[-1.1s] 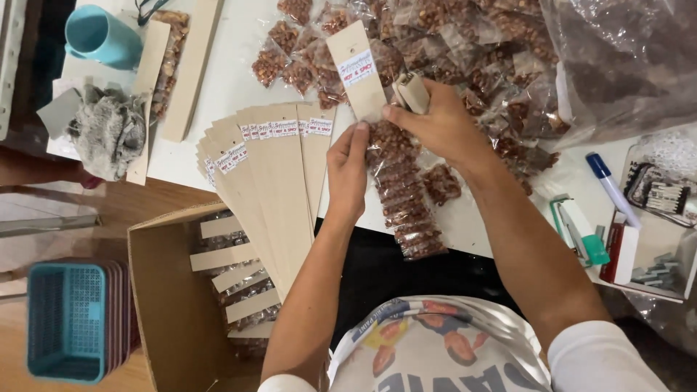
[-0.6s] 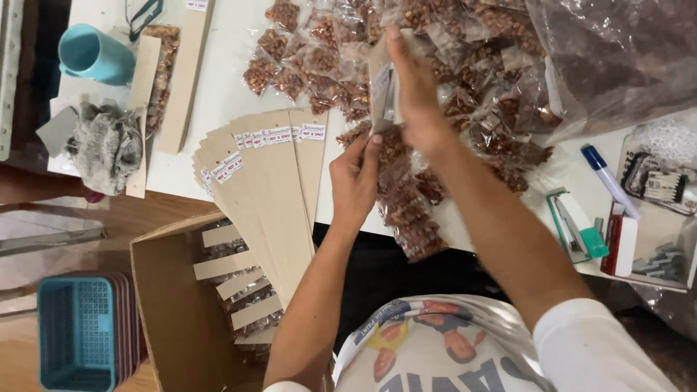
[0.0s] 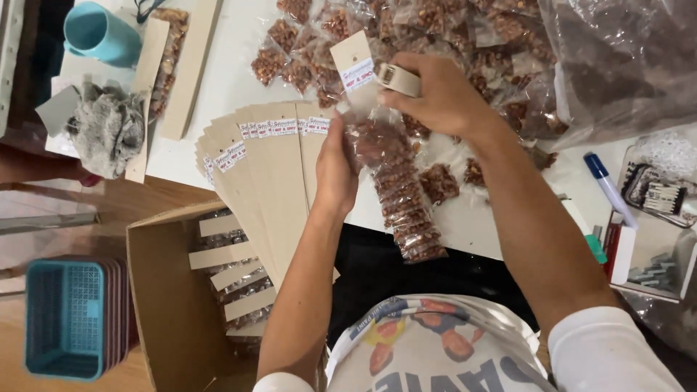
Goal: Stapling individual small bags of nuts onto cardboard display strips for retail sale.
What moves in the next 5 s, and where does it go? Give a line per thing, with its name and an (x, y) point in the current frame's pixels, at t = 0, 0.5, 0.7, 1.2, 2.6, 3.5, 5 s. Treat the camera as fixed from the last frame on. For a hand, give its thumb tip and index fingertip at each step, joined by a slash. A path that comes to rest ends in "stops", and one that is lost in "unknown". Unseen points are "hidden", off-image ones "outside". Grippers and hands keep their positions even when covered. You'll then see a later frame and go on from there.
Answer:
beige stapler: (399, 79) (394, 61) (398, 66) (404, 95) (443, 42) (409, 77) (529, 33)
cardboard strip filled with nut bags: (383, 152) (389, 162) (395, 171) (387, 165) (390, 161) (405, 169) hidden
left hand: (335, 115)/(364, 111) (362, 125)/(359, 158) (380, 136)/(375, 166) (357, 129)/(346, 164) (364, 123)/(350, 161) (392, 141)/(396, 124) (264, 277)/(255, 262)
right hand: (384, 100)/(385, 84) (374, 38)/(359, 66) (396, 29)/(377, 69) (384, 109)/(390, 92) (425, 17)/(407, 27) (413, 34)/(388, 79) (512, 34)/(528, 24)

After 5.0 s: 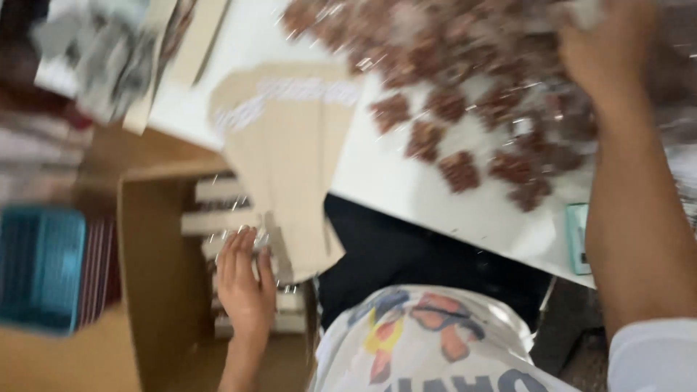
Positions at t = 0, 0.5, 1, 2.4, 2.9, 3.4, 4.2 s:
beige stapler: (583, 13) outside (397, 103) (445, 97) (445, 53) (384, 90) (367, 160)
cardboard display strip: (300, 169) (300, 169) (300, 169) (358, 25) (364, 27) (322, 32) (307, 35)
small bag of nuts: hidden hidden hidden (398, 154) (387, 141) (361, 161) (337, 152)
left hand: (264, 250)/(256, 233) (334, 208)/(317, 176) (317, 242)/(287, 223) (384, 114)/(401, 123) (371, 123)/(382, 129) (347, 151)/(340, 131) (322, 130)/(336, 155)
right hand: (564, 12)/(584, 2) (517, 13)/outside (403, 96)/(400, 70) (406, 118)/(413, 87) (432, 44)/(401, 56) (382, 100)/(374, 108) (343, 148)/(350, 143)

